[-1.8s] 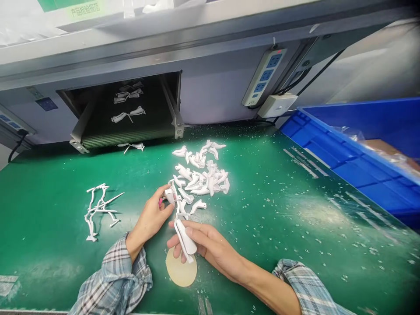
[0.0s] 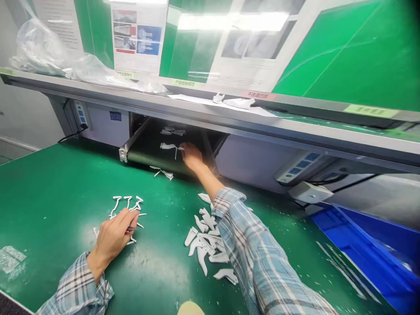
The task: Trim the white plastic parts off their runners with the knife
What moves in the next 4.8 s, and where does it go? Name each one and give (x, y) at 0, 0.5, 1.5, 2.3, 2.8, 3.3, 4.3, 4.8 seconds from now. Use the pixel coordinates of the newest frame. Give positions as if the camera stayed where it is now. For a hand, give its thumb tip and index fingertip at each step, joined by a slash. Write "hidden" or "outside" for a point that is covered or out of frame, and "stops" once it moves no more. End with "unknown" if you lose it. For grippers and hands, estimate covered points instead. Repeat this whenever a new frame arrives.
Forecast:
pink utility knife: (130, 227) (175, 253) (186, 248) (188, 251) (149, 224) (116, 220) (177, 258) (180, 259)
white plastic runner: (175, 147) (210, 261) (207, 273) (207, 265) (153, 231) (127, 216) hidden hidden
white plastic runner: (161, 171) (161, 171) (161, 171) (161, 171) (161, 171) (161, 171) (209, 267) (209, 272)
left hand: (133, 217)/(137, 214) (199, 232)/(196, 226) (217, 258)/(205, 235) (212, 255)/(217, 251) (155, 220)/(159, 219) (130, 210)/(134, 208) (203, 241)/(201, 240) (204, 241)/(203, 238)
right hand: (177, 151)/(179, 146) (220, 273)/(206, 278) (213, 286)/(203, 290) (212, 276)/(202, 278) (208, 230)/(206, 223) (157, 183)/(158, 176) (224, 287)/(210, 275) (222, 285)/(204, 286)

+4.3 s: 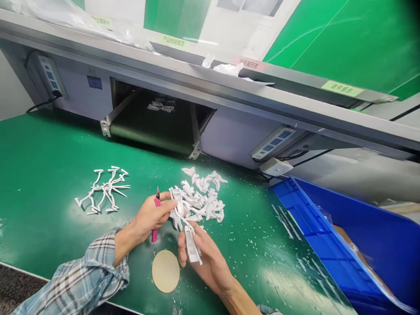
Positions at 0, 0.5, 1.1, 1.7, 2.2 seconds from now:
pink utility knife: (156, 216) (159, 217) (163, 207) (177, 216) (134, 202)
white plastic runner: (184, 222) (184, 226) (179, 225) (192, 220) (147, 205)
left hand: (180, 200)/(179, 202) (181, 201)/(181, 201) (185, 211)/(180, 197) (195, 212)/(200, 208) (144, 194)/(151, 193)
right hand: (194, 233)/(184, 227) (193, 232)/(178, 235) (189, 229)/(171, 232) (191, 227)/(182, 224) (193, 199)/(192, 194)

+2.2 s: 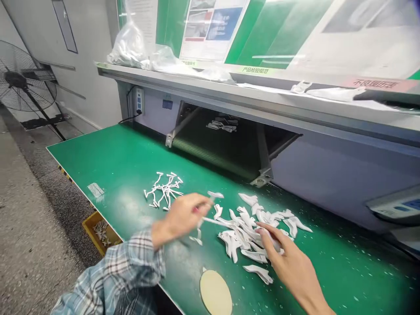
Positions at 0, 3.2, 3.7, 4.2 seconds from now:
pink utility knife: (196, 209) (169, 190) (172, 194) (172, 193)
left hand: (210, 206)/(213, 208) (176, 193)/(182, 194) (175, 196)/(183, 195) (178, 197)/(183, 194)
right hand: (262, 233)/(257, 227) (242, 151)/(242, 142) (227, 131)/(229, 128) (228, 133)/(228, 131)

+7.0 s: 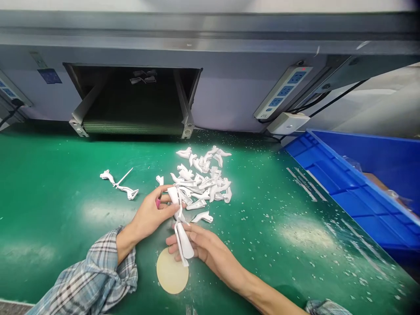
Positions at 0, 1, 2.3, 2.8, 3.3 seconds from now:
pink utility knife: (157, 202) (152, 215) (137, 207) (157, 214) (162, 207)
white plastic runner: (179, 220) (156, 228) (90, 190) stops
white plastic runner: (118, 186) (118, 186) (177, 233) (179, 228) (177, 221)
left hand: (182, 205)/(177, 189) (162, 205)/(168, 204) (160, 200)/(163, 192) (181, 215)/(175, 194) (168, 206)/(169, 186)
right hand: (188, 230)/(174, 231) (197, 202)/(193, 196) (188, 231)/(174, 246) (181, 243)/(174, 232) (184, 234)/(171, 234)

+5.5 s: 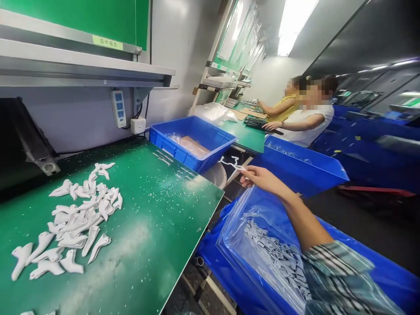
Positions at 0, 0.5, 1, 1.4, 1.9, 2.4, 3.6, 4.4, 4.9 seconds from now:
pink utility knife: hidden outside outside outside (28, 303) outside outside outside outside
white plastic part: (71, 262) (71, 262) (67, 294) (83, 292) (98, 272) (101, 277) (91, 286) (95, 274) (96, 274)

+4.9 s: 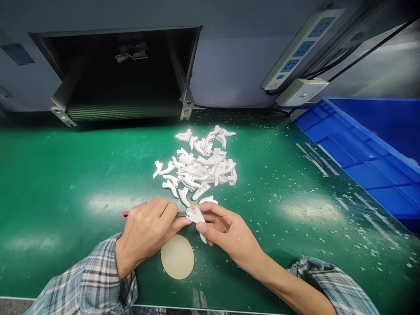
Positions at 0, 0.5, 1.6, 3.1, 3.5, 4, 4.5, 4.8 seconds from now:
pink utility knife: (155, 214) (155, 214) (182, 214) (169, 204) (175, 214) (159, 219) (156, 200) (154, 192)
white plastic part: (198, 219) (198, 219) (204, 209) (191, 217) (196, 216) (196, 221) (199, 217) (220, 218)
left hand: (188, 217)/(168, 220) (187, 216)/(169, 219) (183, 217)/(191, 211) (176, 205)/(184, 199) (188, 224)/(179, 218) (198, 235)/(177, 224) (171, 202)/(165, 199) (167, 191)/(167, 185)
right hand: (195, 222)/(188, 213) (194, 223)/(189, 213) (207, 202)/(192, 198) (197, 216)/(186, 210) (201, 212)/(187, 207) (201, 216)/(188, 211) (203, 212)/(190, 207) (199, 212)/(193, 215)

